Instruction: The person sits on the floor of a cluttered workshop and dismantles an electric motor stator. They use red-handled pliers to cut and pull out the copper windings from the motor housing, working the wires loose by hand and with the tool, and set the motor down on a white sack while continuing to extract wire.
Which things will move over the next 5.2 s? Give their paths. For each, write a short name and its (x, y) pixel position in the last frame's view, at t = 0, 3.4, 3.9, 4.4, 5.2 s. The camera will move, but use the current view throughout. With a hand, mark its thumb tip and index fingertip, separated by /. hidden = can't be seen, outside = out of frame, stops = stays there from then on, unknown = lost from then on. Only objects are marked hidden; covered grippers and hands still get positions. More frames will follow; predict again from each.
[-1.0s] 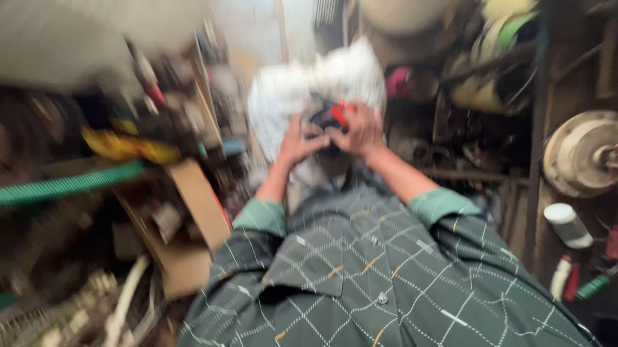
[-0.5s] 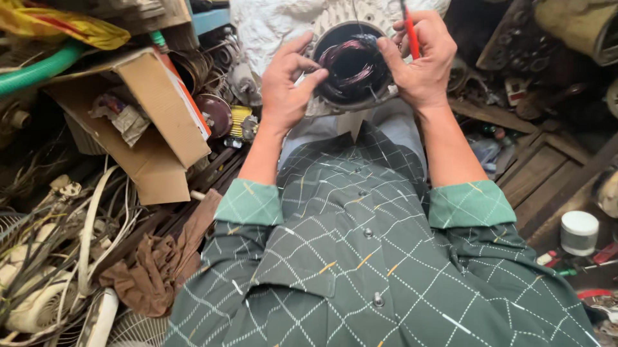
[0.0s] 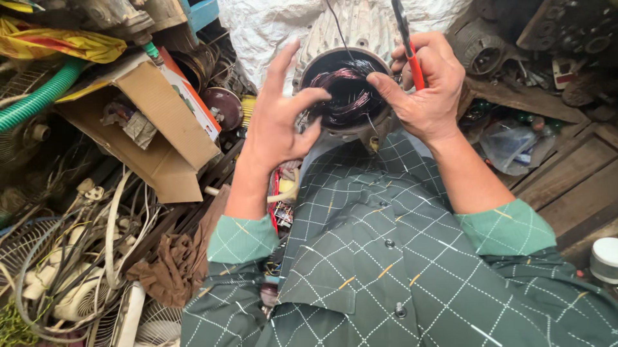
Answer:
finned metal motor stator housing: (346, 82) (349, 98) (362, 79) (363, 79) (338, 36)
red-handled wire cutters: (409, 50) (408, 110) (426, 74) (493, 121) (537, 254)
left hand: (320, 121)/(320, 95) (334, 115)/(296, 56) (335, 95)/(303, 63) (340, 90)/(311, 59) (314, 44)/(286, 6)
right hand: (369, 77)/(406, 79) (365, 93)/(405, 80) (372, 94)/(424, 60) (432, 136)/(459, 117) (504, 231)/(524, 224)

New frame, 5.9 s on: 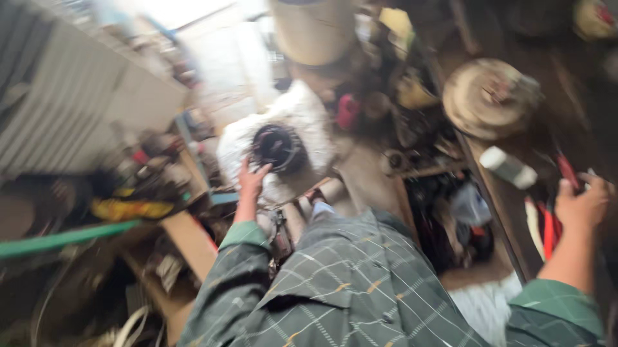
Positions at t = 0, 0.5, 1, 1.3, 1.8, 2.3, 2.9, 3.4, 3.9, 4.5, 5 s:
finned metal motor stator housing: (278, 148) (279, 143) (284, 147) (289, 153) (287, 152) (284, 151) (289, 155) (291, 158) (294, 158) (283, 154) (278, 152)
red-handled screwdriver: (567, 171) (508, 161) (432, 147) (251, 152) (229, 141) (225, 148) (238, 160) (248, 165) (255, 157) (231, 128) (235, 129)
left hand: (274, 160)/(246, 148) (277, 157)/(249, 144) (280, 165)/(255, 153) (283, 173)/(261, 162) (285, 178)/(260, 166) (282, 180)/(257, 167) (281, 183)/(259, 169) (280, 186)/(259, 170) (284, 185)/(260, 170) (279, 169)/(247, 158) (272, 160)/(254, 148)
right hand: (555, 178)/(571, 171) (580, 140)/(590, 137) (454, 147)/(460, 142) (324, 146)/(310, 170) (281, 147)/(284, 163) (254, 160)/(262, 169) (243, 190)/(253, 185) (244, 209)/(254, 196) (257, 205)/(273, 195) (282, 135)/(296, 153) (281, 129)/(299, 148)

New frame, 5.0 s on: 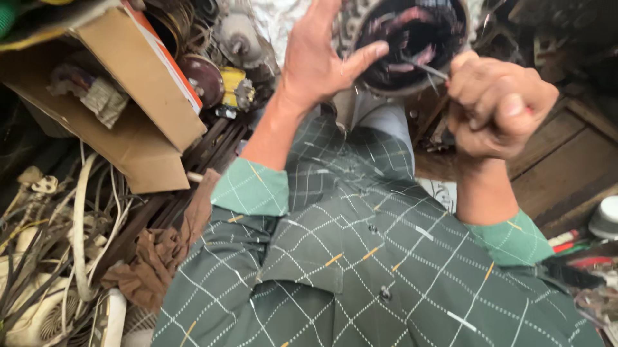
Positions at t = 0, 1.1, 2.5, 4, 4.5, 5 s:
finned metal motor stator housing: (406, 40) (401, 21) (396, 13) (343, 59) (349, 77) outside
red-handled screwdriver: (442, 75) (439, 37) hidden hidden hidden hidden
left hand: (383, 48)/outside (391, 83)/(404, 19) outside (325, 6)/(312, 12) (325, 17)/(305, 15) outside
right hand: (514, 101)/(481, 120) (421, 21)/outside (617, 150)/outside (389, 64)/(337, 38) (395, 75)/(346, 43) (398, 37)/outside

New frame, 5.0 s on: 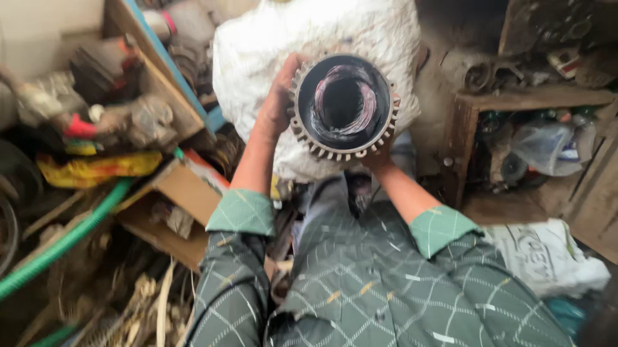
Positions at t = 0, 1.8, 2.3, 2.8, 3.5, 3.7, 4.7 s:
finned metal motor stator housing: (343, 104) (304, 166) (308, 167) (312, 163) (312, 151) (314, 149) (321, 148)
left hand: (287, 72)/(322, 47) (307, 159)/(266, 131) (310, 163)/(267, 134) (319, 162)/(292, 129) (309, 152)/(307, 131) (306, 147)/(307, 129) (339, 135)/(306, 105)

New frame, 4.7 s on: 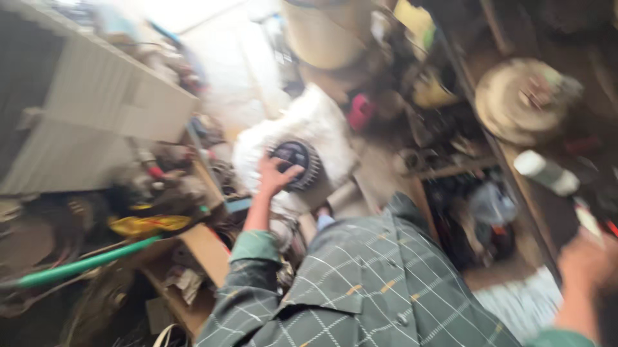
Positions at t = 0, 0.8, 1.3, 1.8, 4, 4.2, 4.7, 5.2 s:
pliers with one red and one white handle: (586, 217) (421, 167) (311, 135) (293, 155) (317, 183) (336, 186) (326, 187) (310, 184)
bundle of copper winding wire with sleeved leads: hidden hidden hidden hidden (327, 169) (343, 182) (326, 190) (306, 167)
left hand: (307, 164)/(288, 155) (306, 175)/(298, 165) (293, 173)/(295, 170) (295, 172)/(297, 172) (295, 136)/(289, 146) (295, 138)/(290, 147) (288, 143)/(282, 148) (297, 183)/(295, 178)

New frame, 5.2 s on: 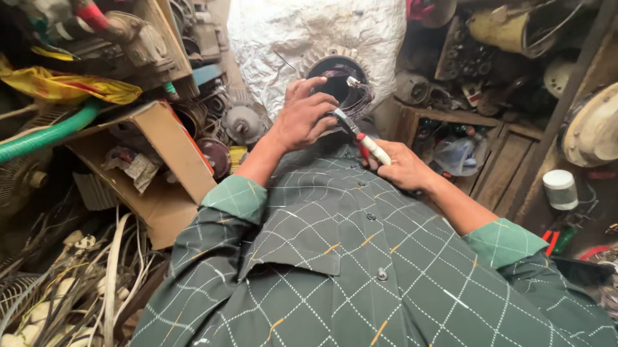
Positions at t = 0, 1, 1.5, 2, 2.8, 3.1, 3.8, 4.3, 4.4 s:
pliers with one red and one white handle: (364, 142) (327, 84) (340, 76) (340, 78) (340, 81) (344, 78) (337, 93) stops
bundle of copper winding wire with sleeved leads: (351, 101) (264, 64) (282, 114) (301, 71) (303, 90) (283, 95) (339, 139) (324, 161) (333, 161)
left hand: (335, 120)/(333, 111) (222, 61)/(255, 66) (250, 111)/(264, 83) (298, 72)/(304, 96) (296, 65)/(304, 95) (277, 68)/(288, 90) (330, 151)/(322, 146) (321, 174)/(318, 164) (324, 167)/(319, 158)
right hand: (380, 171)/(365, 159) (318, 121)/(323, 99) (356, 108)/(349, 85) unknown

